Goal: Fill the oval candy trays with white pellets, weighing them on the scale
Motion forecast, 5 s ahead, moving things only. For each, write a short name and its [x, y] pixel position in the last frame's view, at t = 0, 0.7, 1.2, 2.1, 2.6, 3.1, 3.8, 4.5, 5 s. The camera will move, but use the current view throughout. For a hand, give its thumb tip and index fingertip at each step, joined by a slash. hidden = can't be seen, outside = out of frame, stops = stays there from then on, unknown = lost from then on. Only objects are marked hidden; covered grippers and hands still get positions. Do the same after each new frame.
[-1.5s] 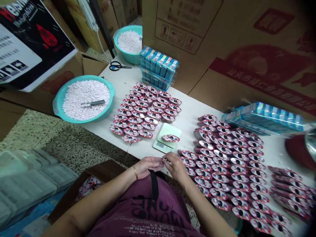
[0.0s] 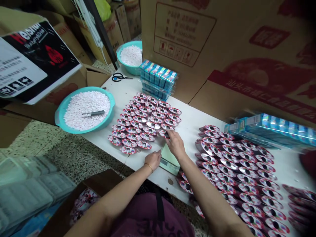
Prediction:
pink oval candy tray: hidden [185, 187] [187, 187] [175, 161] [178, 161] [178, 161] [178, 161] [181, 163] [180, 163]
left hand: [162, 155]/[162, 151] [160, 162]/[161, 160] [161, 156]/[162, 149] [157, 166]/[154, 164] [170, 191]/[167, 179] [208, 220]/[197, 186] [173, 198]/[172, 192] [183, 168]/[187, 168] [183, 165]/[187, 165]
right hand: [168, 139]/[167, 130] [167, 133]/[165, 126] [191, 201]/[189, 193] [180, 169]/[178, 169] [206, 230]/[216, 231] [215, 222]/outside outside/[212, 225] [193, 207]/[188, 200] [197, 196]/[193, 189]

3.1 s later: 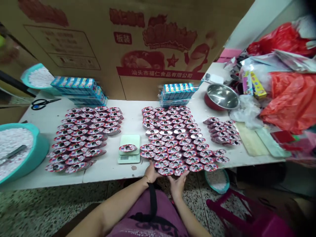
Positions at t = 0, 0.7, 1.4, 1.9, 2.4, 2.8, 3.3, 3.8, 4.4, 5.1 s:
pink oval candy tray: [128, 148] [128, 148] [130, 149] [130, 149] [120, 141] [108, 138] stops
pink oval candy tray: hidden [147, 148] [147, 148] [147, 148] [147, 148] [147, 148] [145, 147] [123, 146] stops
left hand: [164, 176]/[154, 158] [128, 179]/[129, 175] [123, 150]/[128, 148] [125, 148]/[129, 147] [87, 172]/[90, 168] [84, 181]/[87, 178] [100, 172]/[103, 169] [101, 175]/[103, 173] [115, 182]/[118, 176] [86, 183]/[89, 181]
right hand: [170, 174]/[189, 171] [162, 182]/[159, 176] [143, 174]/[141, 172] [143, 164]/[141, 161] [120, 144]/[119, 139] [110, 140]/[109, 132] [142, 148]/[147, 149] [120, 152]/[123, 150] [118, 181]/[116, 182] [131, 146]/[132, 136]

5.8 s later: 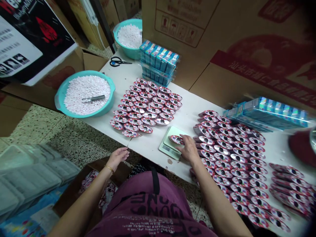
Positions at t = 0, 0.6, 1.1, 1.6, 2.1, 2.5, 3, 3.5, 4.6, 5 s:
pink oval candy tray: [177, 140] [159, 129] stops
pink oval candy tray: [191, 159] [191, 159] [191, 159] [191, 158] [179, 140] stops
handful of white pellets: hidden hidden hidden [92, 104] [153, 143] [159, 160] [161, 162] [162, 159] [157, 168] [147, 164]
left hand: [127, 151]/[127, 149] [87, 114]/[83, 111] unknown
right hand: [178, 145]/[180, 136] [160, 135]/[161, 128] [197, 168]/[197, 163] [194, 163]/[192, 162] [173, 150]/[172, 145] [162, 171]/[156, 166] [163, 168]/[161, 167] [179, 154]/[176, 149] [186, 143]/[184, 139] [181, 146]/[184, 134]

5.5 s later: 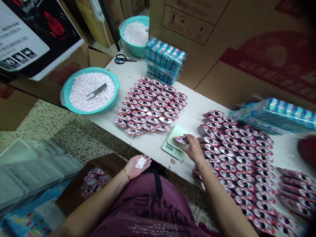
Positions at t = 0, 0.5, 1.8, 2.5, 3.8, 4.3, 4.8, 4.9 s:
pink oval candy tray: [181, 140] [181, 140] [147, 132] stops
pink oval candy tray: hidden hidden [201, 183] [183, 142] [183, 142] [183, 142] [172, 145] [160, 147]
handful of white pellets: [141, 163] [135, 162] [155, 162] [161, 169] [156, 161] [152, 163] [142, 163] [140, 163]
left hand: [143, 157]/[146, 156] [137, 156]/[141, 156] [158, 157]/[160, 156] [166, 163]/[170, 163] [159, 157]/[163, 155] [155, 159]/[159, 156] [145, 158]/[148, 156] [143, 157]/[146, 155]
right hand: [181, 146]/[184, 135] [182, 145]/[184, 135] [204, 188]/[200, 186] [169, 170]/[164, 165] [196, 155]/[192, 151] [192, 152]/[192, 143] [175, 150]/[174, 143] [164, 151]/[163, 144]

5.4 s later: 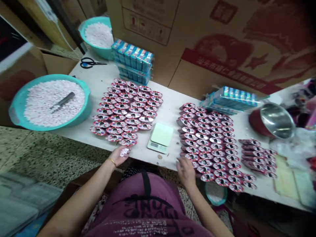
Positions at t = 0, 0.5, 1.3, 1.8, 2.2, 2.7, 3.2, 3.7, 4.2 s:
pink oval candy tray: hidden [191, 164] [188, 163] [165, 137] stops
handful of white pellets: [124, 153] [138, 164] [147, 162] [146, 157] [148, 168] [155, 159] [148, 156] [150, 167] [149, 163]
left hand: [127, 147]/[130, 146] [141, 157]/[145, 157] [149, 156]/[153, 155] [147, 151]/[153, 149] [152, 160]/[157, 160] [158, 153]/[161, 153] [151, 151]/[156, 149] [155, 160]/[157, 161] [153, 157]/[157, 156]
right hand: [177, 164]/[175, 158] [195, 169]/[194, 165] [191, 168]/[188, 166] [162, 146]/[160, 142] [155, 168]/[151, 166] [162, 157]/[158, 156] [171, 138]/[169, 135] [157, 164]/[153, 164] [167, 142]/[164, 140]

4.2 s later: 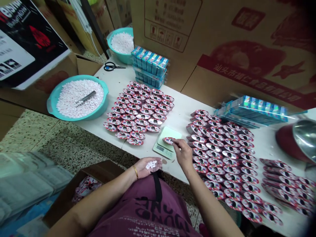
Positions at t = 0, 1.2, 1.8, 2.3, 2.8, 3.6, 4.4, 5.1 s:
pink oval candy tray: [170, 141] [178, 103] stops
pink oval candy tray: [201, 113] [199, 111] [170, 137] stops
handful of white pellets: [151, 165] [134, 161] [148, 155] [155, 166] [161, 160] [156, 168] [155, 160] [156, 170]
left hand: [156, 159]/[160, 160] [138, 155]/[140, 154] [151, 148]/[155, 148] [159, 158]/[163, 160] [165, 154]/[169, 154] [160, 160]/[163, 162] [158, 154]/[164, 153] [161, 162]/[165, 163]
right hand: [172, 147]/[169, 144] [198, 112]/[201, 108] [171, 139]/[170, 132] [161, 168]/[157, 163] [170, 158]/[167, 154] [161, 168]/[158, 161] [178, 140]/[176, 138] [164, 171]/[161, 169]

